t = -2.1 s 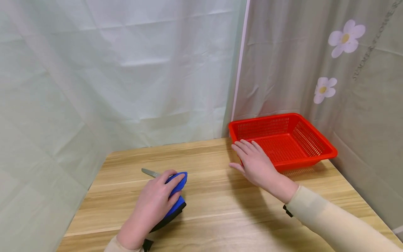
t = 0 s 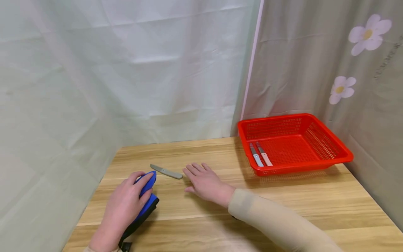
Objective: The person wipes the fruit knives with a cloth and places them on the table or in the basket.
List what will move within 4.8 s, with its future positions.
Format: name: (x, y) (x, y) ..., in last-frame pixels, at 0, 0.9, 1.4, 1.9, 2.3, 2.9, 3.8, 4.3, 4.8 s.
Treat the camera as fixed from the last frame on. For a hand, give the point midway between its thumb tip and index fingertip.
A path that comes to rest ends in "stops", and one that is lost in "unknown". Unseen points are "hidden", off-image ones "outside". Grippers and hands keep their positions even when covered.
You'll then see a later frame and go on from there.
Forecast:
blue cloth with black edge: (146, 201) (140, 203) (145, 202) (157, 197) (169, 193) (183, 185) (193, 188) stops
gray-green fruit knife: (166, 172) (165, 171) (171, 172) (186, 174) (201, 177) (216, 179) (210, 175) (211, 174) (214, 174)
left hand: (145, 182) (138, 184) (143, 183) (157, 179) (170, 175) (184, 167) (193, 173) (193, 173) (195, 171)
right hand: (177, 180) (170, 187) (177, 186) (191, 187) (205, 189) (223, 194) (213, 179) (214, 181) (217, 176)

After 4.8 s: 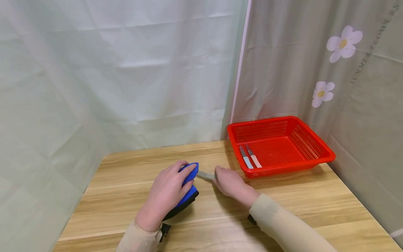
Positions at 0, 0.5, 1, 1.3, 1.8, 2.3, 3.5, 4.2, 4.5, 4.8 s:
blue cloth with black edge: (188, 190) (190, 186) (201, 184) (204, 186) (204, 186) (198, 184) (189, 180) (206, 189) stops
gray-green fruit knife: (207, 176) (212, 169) (217, 166) (220, 167) (220, 167) (219, 167) (219, 165) (222, 168) stops
left hand: (187, 174) (189, 169) (201, 169) (203, 171) (204, 171) (198, 169) (188, 163) (207, 174) (206, 174) (203, 172)
right hand: (209, 179) (209, 173) (214, 170) stops

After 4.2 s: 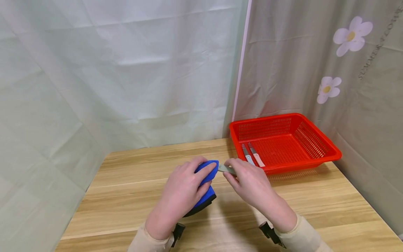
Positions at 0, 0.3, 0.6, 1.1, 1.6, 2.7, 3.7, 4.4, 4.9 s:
blue cloth with black edge: (206, 189) (206, 189) (204, 188) (198, 185) (193, 183) (187, 180) (189, 182) (206, 191) (207, 192)
left hand: (207, 174) (207, 174) (204, 172) (197, 169) (192, 166) (185, 163) (189, 164) (207, 175) (208, 177)

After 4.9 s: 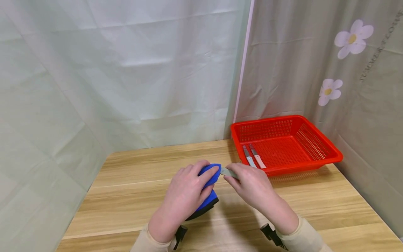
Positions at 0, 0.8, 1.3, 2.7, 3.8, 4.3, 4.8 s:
blue cloth with black edge: (208, 193) (200, 187) (191, 184) (208, 192) (195, 188) (188, 188) (187, 191)
gray-green fruit knife: (225, 172) (224, 169) (224, 169) (225, 172) (225, 170) (231, 167) (246, 157)
left hand: (210, 178) (200, 171) (191, 167) (208, 177) (195, 171) (188, 171) (186, 175)
right hand: (219, 176) (219, 175) (220, 174) (218, 176) (220, 175) (227, 173) (243, 163)

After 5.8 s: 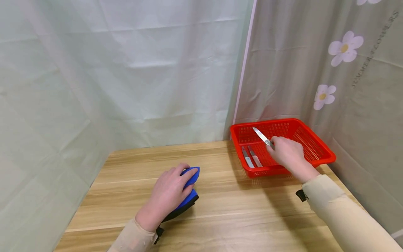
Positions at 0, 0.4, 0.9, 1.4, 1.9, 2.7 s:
gray-green fruit knife: (266, 141) (265, 143) (264, 150) (264, 154) stops
left hand: (189, 178) (190, 180) (191, 181) (191, 183) (190, 184) (190, 188)
right hand: (265, 149) (264, 154) (263, 160) (262, 162) (262, 163) (258, 157)

